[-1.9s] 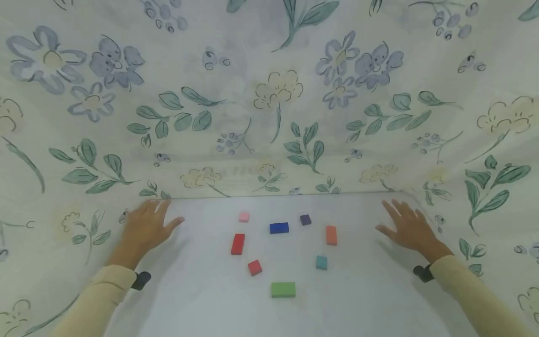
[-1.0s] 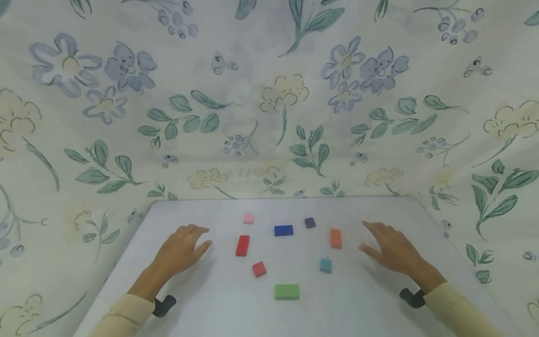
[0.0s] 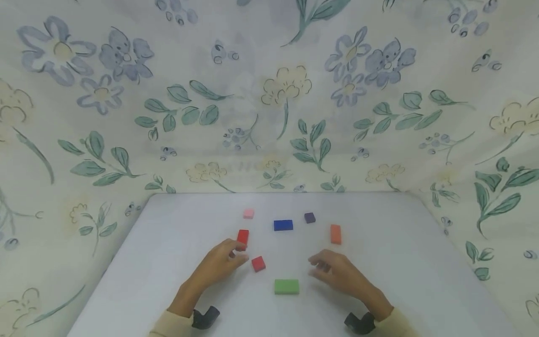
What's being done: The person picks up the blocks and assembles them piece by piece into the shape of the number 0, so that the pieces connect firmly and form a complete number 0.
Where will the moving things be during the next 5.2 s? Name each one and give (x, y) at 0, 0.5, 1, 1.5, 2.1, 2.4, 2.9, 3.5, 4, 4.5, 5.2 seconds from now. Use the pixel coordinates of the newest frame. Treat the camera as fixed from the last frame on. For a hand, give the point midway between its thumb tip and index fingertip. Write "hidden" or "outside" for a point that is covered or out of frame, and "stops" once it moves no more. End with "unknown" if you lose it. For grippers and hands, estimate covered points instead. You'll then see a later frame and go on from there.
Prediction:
small red square block: (259, 264) (259, 264) (259, 264) (259, 262) (260, 262) (260, 261) (262, 262) (269, 277) stops
left hand: (235, 252) (240, 259) (243, 260) (243, 261) (244, 261) (244, 261) (246, 263) (253, 276) stops
right hand: (296, 266) (286, 277) (281, 279) (278, 282) (279, 283) (279, 283) (279, 288) stops

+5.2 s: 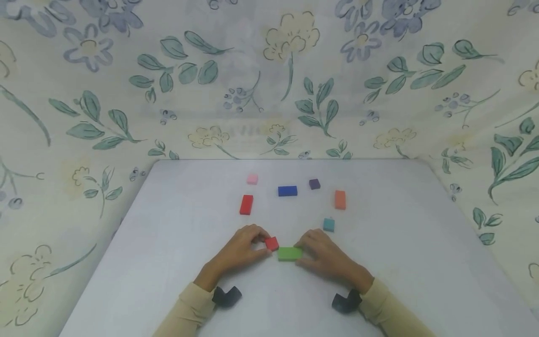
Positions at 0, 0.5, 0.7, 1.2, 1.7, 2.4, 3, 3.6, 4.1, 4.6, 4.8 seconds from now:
right hand: (282, 253) (282, 254) (282, 254) (282, 253) (282, 254) (283, 254) (283, 253) (282, 251) (301, 230) (321, 217) (319, 219)

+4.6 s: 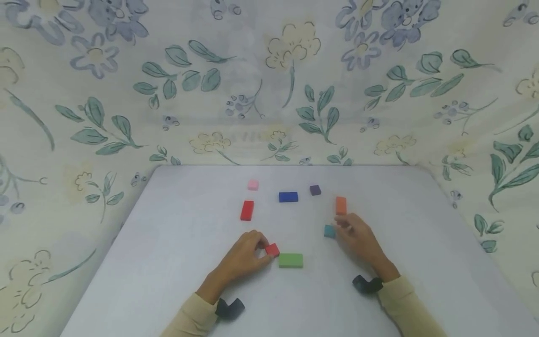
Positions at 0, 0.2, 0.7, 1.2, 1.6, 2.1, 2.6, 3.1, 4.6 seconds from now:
small teal square block: (330, 231) (330, 231) (330, 230) (330, 230) (329, 230) (320, 236) (313, 245) (310, 247) (309, 248)
right hand: (322, 222) (320, 225) (317, 229) (318, 230) (318, 230) (308, 236) (302, 245) (299, 247) (298, 249)

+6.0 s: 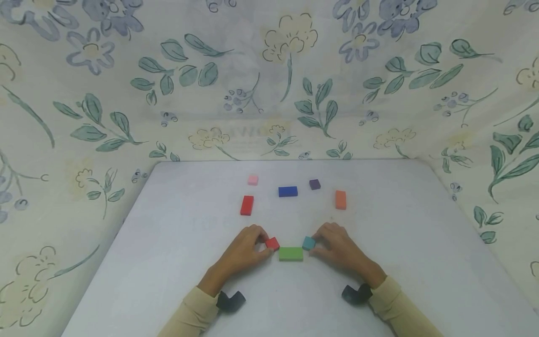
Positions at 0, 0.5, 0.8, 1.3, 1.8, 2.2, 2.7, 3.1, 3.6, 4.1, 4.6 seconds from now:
right hand: (298, 245) (298, 245) (298, 245) (298, 245) (300, 236) (316, 217) (336, 195) (329, 196) (328, 197) (328, 197) (320, 197)

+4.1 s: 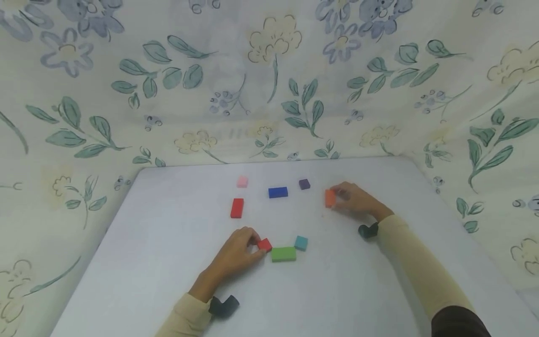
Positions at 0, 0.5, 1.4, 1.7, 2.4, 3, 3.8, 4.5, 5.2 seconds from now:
orange rectangular block: (330, 198) (324, 196) (303, 214) (301, 219) (299, 223) stops
right hand: (318, 197) (310, 196) (290, 214) (287, 219) stops

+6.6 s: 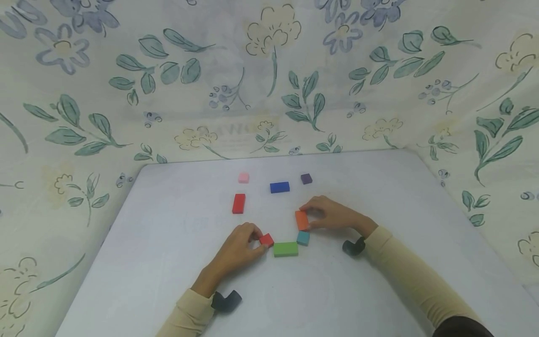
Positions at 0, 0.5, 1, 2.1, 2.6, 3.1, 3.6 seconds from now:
left hand: (250, 242) (250, 242) (250, 241) (214, 206) (219, 200) (222, 202) (223, 203)

